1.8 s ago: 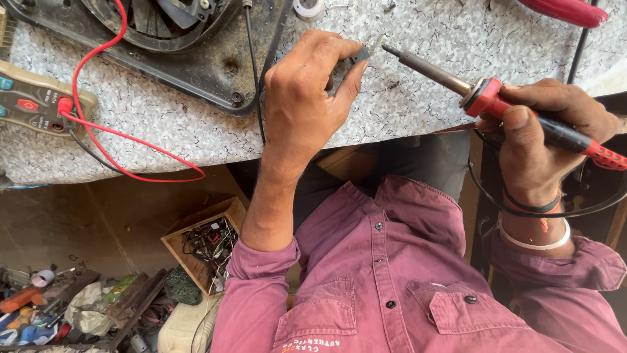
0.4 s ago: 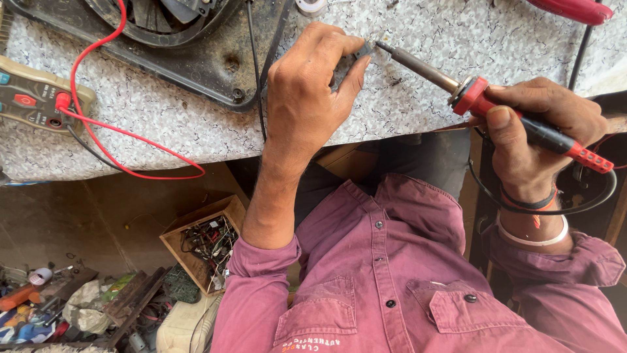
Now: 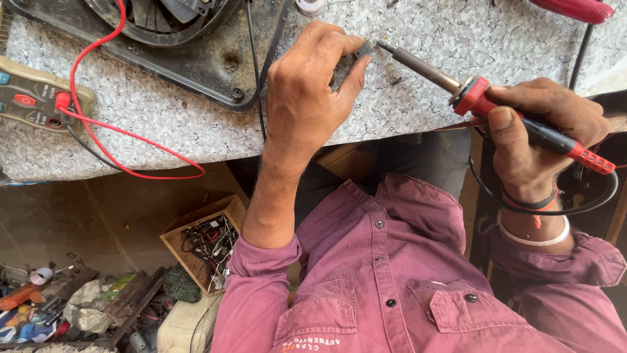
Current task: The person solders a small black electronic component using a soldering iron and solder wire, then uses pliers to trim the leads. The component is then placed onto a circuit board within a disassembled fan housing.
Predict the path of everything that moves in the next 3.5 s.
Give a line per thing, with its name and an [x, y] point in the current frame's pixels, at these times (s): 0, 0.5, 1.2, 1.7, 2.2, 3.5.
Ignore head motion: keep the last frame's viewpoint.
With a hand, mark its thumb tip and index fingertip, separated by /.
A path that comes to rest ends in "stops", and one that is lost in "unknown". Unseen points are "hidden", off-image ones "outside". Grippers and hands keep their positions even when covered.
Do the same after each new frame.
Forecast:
red and black soldering iron: [490, 104] [492, 115] [485, 122] [477, 130] [479, 132] [485, 129]
small black electronic component: [363, 49] [364, 65] [363, 72] [365, 74] stops
left hand: [369, 60]/[358, 45] [371, 75]/[360, 62] [370, 81]/[360, 69] [372, 83]/[361, 71] [372, 89]/[361, 77] [371, 87]/[361, 76]
right hand: [495, 110]/[495, 93] [500, 127]/[497, 106] [489, 129]/[489, 112] [477, 140]/[484, 121] [484, 140]/[485, 121] [493, 139]/[494, 119]

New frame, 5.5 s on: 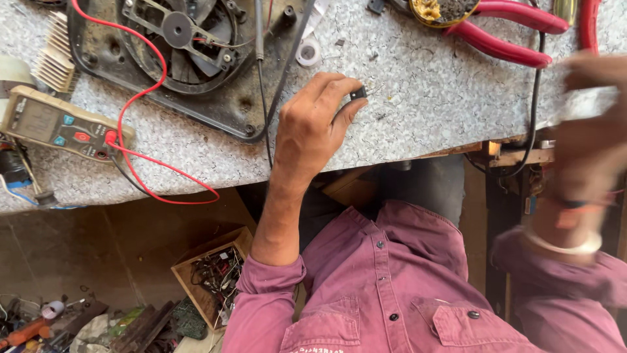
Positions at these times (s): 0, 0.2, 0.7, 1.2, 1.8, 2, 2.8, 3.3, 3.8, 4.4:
small black electronic component: [358, 93] [357, 101] [357, 102] [355, 102] [354, 103] stops
left hand: [365, 104]/[355, 85] [367, 110]/[358, 93] [365, 111]/[356, 91] [366, 111]/[355, 93] [366, 111]/[355, 94] [364, 112]/[355, 92] [364, 112]/[353, 93] stops
right hand: [531, 87]/[552, 67] [396, 113]/[402, 96] [380, 105]/[393, 94] [381, 104]/[394, 100] [377, 104]/[391, 95] [379, 106]/[387, 91] [383, 106]/[389, 95] [380, 108]/[396, 100] [378, 107]/[395, 106] [387, 107]/[387, 98]

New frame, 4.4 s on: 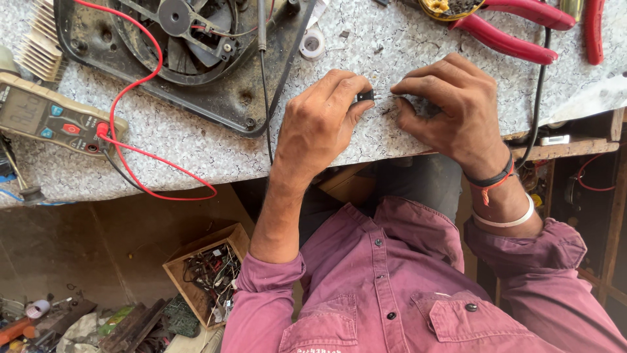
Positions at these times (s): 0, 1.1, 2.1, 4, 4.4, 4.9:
small black electronic component: [364, 96] [362, 85] stops
red-handled combination pliers: [474, 17] [474, 17] [474, 17] [474, 17] [480, 19] outside
left hand: [373, 106]/[366, 87] [349, 86]/[361, 63] [340, 81]/[346, 55] [350, 91]/[349, 79] stops
right hand: [399, 99]/[401, 89] [428, 86]/[411, 77] [471, 68]/[451, 48] unknown

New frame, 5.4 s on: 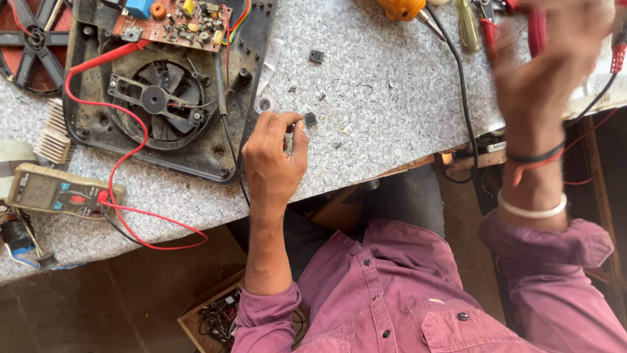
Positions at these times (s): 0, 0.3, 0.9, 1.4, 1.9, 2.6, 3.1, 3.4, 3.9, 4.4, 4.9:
short thin metal wire lead: hidden [372, 88] [356, 101] [342, 113] [329, 120] [337, 126] [338, 126] [338, 126] [335, 126] [332, 119] [334, 120]
left hand: [301, 125]/[298, 117] [302, 128]/[299, 120] [301, 128]/[301, 120] [337, 127]/[330, 111] [327, 124]/[319, 118] [335, 129]/[328, 122] [335, 130]/[329, 125] [334, 129]/[329, 124] [331, 127]/[327, 121] stops
right hand: [501, 43]/[512, 24] [368, 93]/[376, 85] [359, 89]/[361, 87] [345, 111]/[361, 87] [334, 133]/[336, 118] [341, 129]/[342, 121] [342, 130]/[343, 122] [341, 129]/[343, 121] [340, 130]/[341, 122] [337, 124]/[338, 118] [338, 123]/[339, 116]

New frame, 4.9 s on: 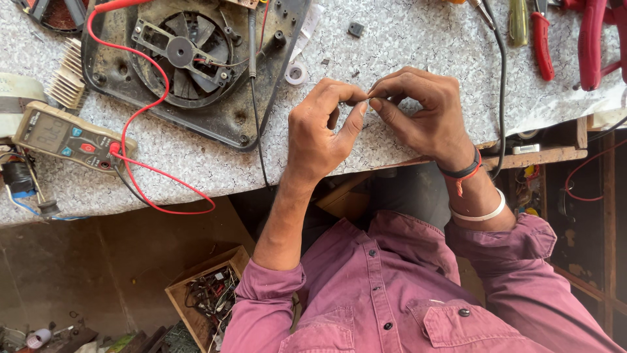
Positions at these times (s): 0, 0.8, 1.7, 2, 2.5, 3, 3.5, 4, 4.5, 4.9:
red-handled combination pliers: [601, 24] outside [426, 48] [429, 47] [421, 59] [414, 76] [416, 67] [439, 54] [429, 56] [429, 57]
short thin metal wire lead: [369, 96] hidden [382, 39] [384, 45] [388, 65] [376, 69] [378, 67] [378, 64] [386, 59] [390, 59]
left hand: [363, 105]/[361, 95] [348, 102]/[341, 100] [363, 44]/[362, 32] [367, 56]/[363, 46] [376, 68]/[375, 59] [366, 79]/[364, 68] [367, 76]/[364, 67] [364, 67]/[366, 64] [372, 71]/[374, 61] [378, 70]/[370, 64]
right hand: [373, 101]/[375, 93] [566, 34]/outside [420, 54]/[428, 12] [428, 50]/outside [423, 54]/[425, 16] [395, 75]/[420, 57] [413, 66]/[417, 30] [443, 54]/[446, 12] [439, 54]/[441, 12] [436, 53]/[438, 17]

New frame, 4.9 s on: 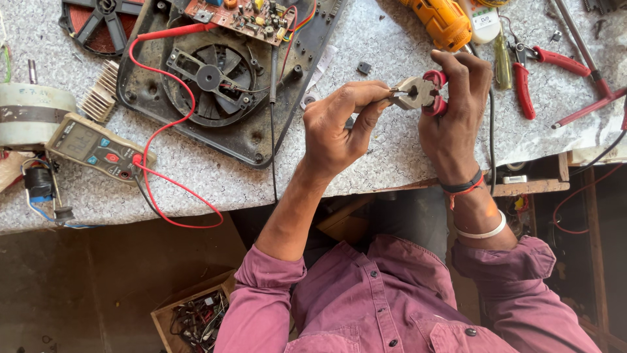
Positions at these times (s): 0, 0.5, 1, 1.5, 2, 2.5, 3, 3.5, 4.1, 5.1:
red-handled combination pliers: [430, 92] [427, 92] [422, 97] [428, 97] [426, 93] [438, 84] [442, 73] [441, 82] stops
short thin metal wire lead: [396, 91] [390, 89] [384, 97] [387, 93] [379, 90] [375, 83] [356, 66] [367, 82] [379, 100] [390, 98]
left hand: [387, 99]/[380, 94] [382, 94]/[376, 86] [377, 96]/[373, 90] [380, 97]/[373, 90] [373, 93]/[372, 90] [369, 86]/[371, 85] [347, 74]/[356, 80] [345, 77]/[350, 87] [374, 102]/[372, 109] [388, 105]/[389, 92]
right hand: [435, 90]/[437, 59] [435, 93]/[432, 62] [405, 94]/[427, 77] [418, 96]/[428, 90] [422, 88]/[425, 72] [446, 81]/[444, 65] [426, 91]/[469, 57] [410, 92]/[426, 58] [382, 106]/[383, 99] [395, 102]/[393, 103]

